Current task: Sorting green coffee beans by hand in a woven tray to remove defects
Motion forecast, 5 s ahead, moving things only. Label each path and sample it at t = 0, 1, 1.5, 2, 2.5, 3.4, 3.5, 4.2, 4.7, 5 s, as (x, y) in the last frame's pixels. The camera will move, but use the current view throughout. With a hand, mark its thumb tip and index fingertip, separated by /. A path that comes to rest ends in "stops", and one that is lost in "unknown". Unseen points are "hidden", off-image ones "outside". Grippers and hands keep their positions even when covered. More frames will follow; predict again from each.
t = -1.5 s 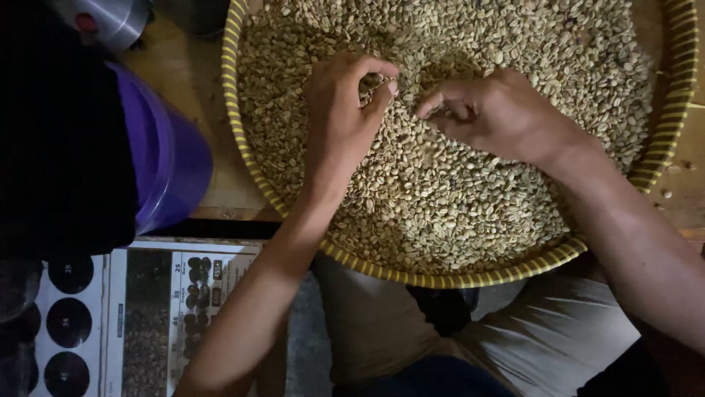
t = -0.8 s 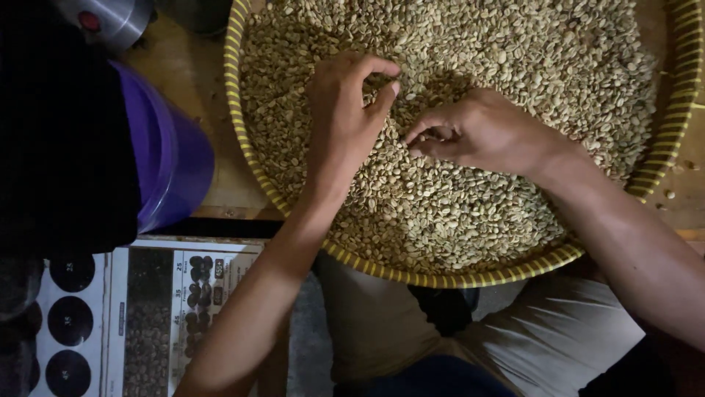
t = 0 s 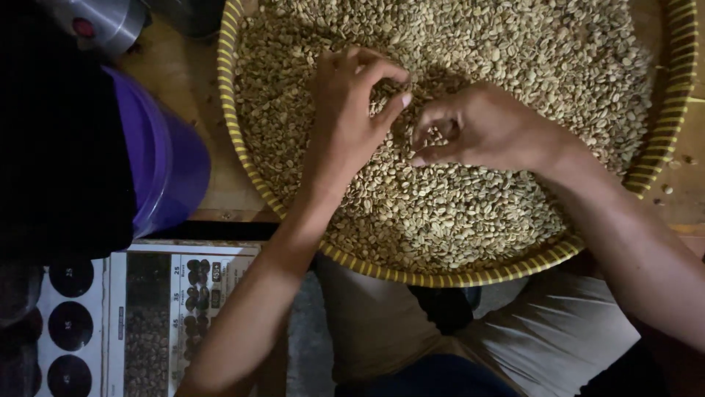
left hand: (409, 94)/(398, 75) (416, 102)/(402, 84) (428, 148)/(428, 136) (432, 126)/(431, 114) (445, 106)/(423, 72) (413, 101)/(416, 90) (431, 127)/(423, 105) (405, 99)/(405, 90) (428, 141)/(421, 127) (428, 166)/(423, 149)
right hand: (419, 166)/(415, 159) (466, 77)/(483, 99) (451, 62)/(467, 98) (451, 65)/(452, 98) (441, 85)/(452, 117) (496, 24)/(524, 74) (487, 46)/(467, 79) (438, 170)/(432, 166) (453, 109)/(445, 113) (448, 106)/(441, 103)

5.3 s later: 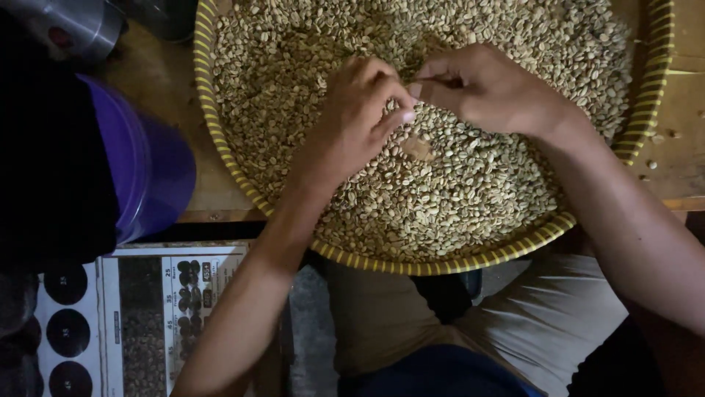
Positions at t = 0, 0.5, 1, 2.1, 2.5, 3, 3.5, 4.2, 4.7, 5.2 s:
left hand: (415, 118)/(400, 104) (377, 88)/(376, 76) (377, 86)/(374, 63) (370, 80)/(368, 68) (375, 88)/(370, 75) (428, 134)/(410, 92) (369, 82)/(378, 70) (382, 91)/(377, 72) (497, 178)/(480, 75) (445, 20)/outside
right hand: (423, 92)/(419, 106) (428, 97)/(422, 86) (420, 98)/(409, 88) (416, 118)/(410, 109) (405, 156)/(392, 148) (471, 32)/(474, 60) (477, 80)/(477, 86) (411, 58)/(447, 88) outside outside/(545, 11)

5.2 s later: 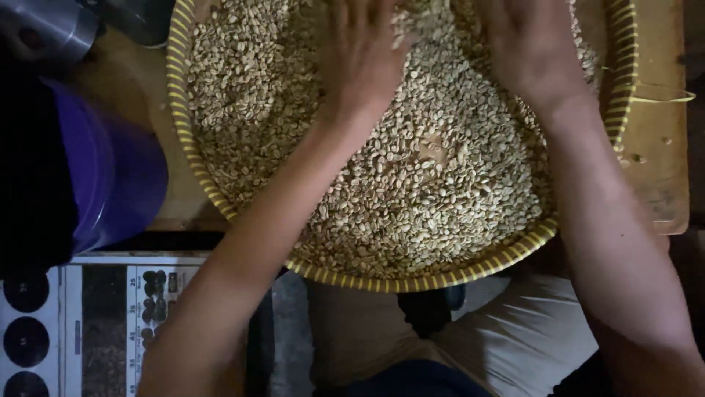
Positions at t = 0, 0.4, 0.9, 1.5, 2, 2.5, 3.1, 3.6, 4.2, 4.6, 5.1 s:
left hand: (415, 34)/outside (378, 96)/(358, 36) (354, 105)/(367, 80) (330, 85)/(341, 63) (329, 78)/(338, 57) (365, 121)/(362, 114) (352, 102)/(351, 92) (345, 97)/(346, 87) (334, 85)/(330, 71) (320, 77)/(321, 70) (345, 107)/(337, 96)
right hand: outside/(506, 31) outside/(464, 27) (410, 75)/(405, 83) (377, 112)/(359, 103) (393, 118)/(377, 121) (397, 102)/(387, 98) (385, 140)/(377, 128) (388, 131)/(377, 131) (404, 101)/(382, 107) (399, 100)/(380, 103) (396, 108)/(365, 100)

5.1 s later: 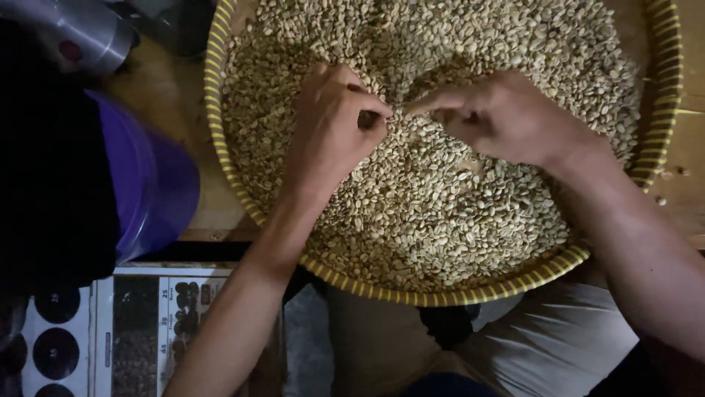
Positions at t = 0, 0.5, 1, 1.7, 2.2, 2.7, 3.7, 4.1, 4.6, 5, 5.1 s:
left hand: (387, 121)/(380, 110) (391, 120)/(384, 106) (405, 126)/(402, 112) (413, 96)/(406, 82) (419, 107)/(414, 101) (359, 60)/(359, 50) (420, 17)/outside (354, 89)/(340, 33) (336, 137)/(353, 121) (371, 135)/(395, 121) (373, 139)/(389, 127)
right hand: (445, 124)/(413, 116) (445, 125)/(412, 120) (455, 104)/(428, 100) (435, 106)/(433, 92) (427, 118)/(435, 120) (483, 72)/(488, 97) (519, 17)/(501, 14) (449, 25)/(493, 59) (413, 87)/(456, 115) (442, 66)/(416, 65) (443, 71)/(423, 81)

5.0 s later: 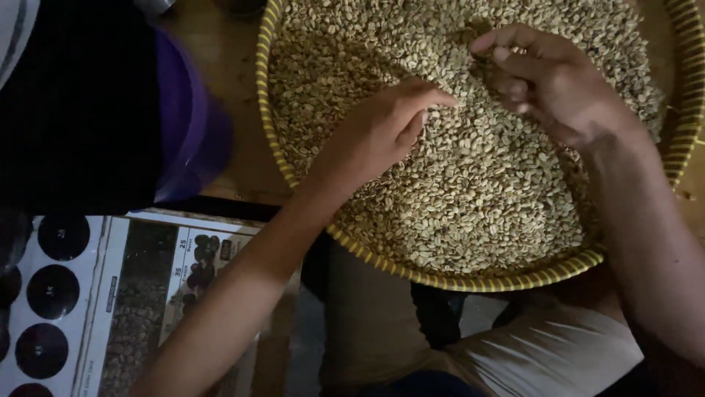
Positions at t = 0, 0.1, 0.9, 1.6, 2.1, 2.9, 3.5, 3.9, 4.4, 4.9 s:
left hand: (422, 114)/(451, 101) (422, 118)/(443, 107) (450, 162)/(453, 153) (458, 138)/(459, 129) (458, 116)/(447, 113) (404, 93)/(422, 82) (411, 73)/(431, 53) (384, 72)/(361, 39) (529, 160)/(530, 81) (441, 45)/outside
right hand: (502, 57)/(477, 52) (502, 62)/(481, 69) (509, 61)/(487, 77) (497, 87)/(476, 100) (484, 99)/(489, 122) (495, 71)/(519, 114) (514, 52)/(489, 65) (477, 86)/(485, 103) (532, 24)/(538, 55) (502, 61)/(508, 75)

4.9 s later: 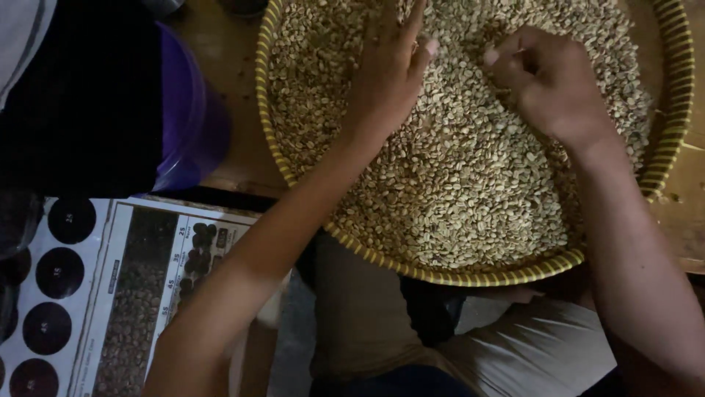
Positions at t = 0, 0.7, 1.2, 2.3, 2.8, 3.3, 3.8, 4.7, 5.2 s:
handful of defective coffee beans: hidden hidden hidden hidden hidden (630, 72) (623, 81) outside hidden
left hand: (432, 39)/outside (376, 78)/(382, 62) (388, 95)/(395, 88) (432, 106)/(448, 95) outside (496, 179)/(504, 96) (495, 176)/(496, 92) (468, 167)/(475, 106) (466, 166)/(467, 113)
right hand: (488, 54)/(494, 68) (454, 107)/(451, 100) (428, 144)/(416, 133) (481, 84)/(465, 56) (588, 7)/outside (657, 12)/outside (660, 29)/outside outside outside

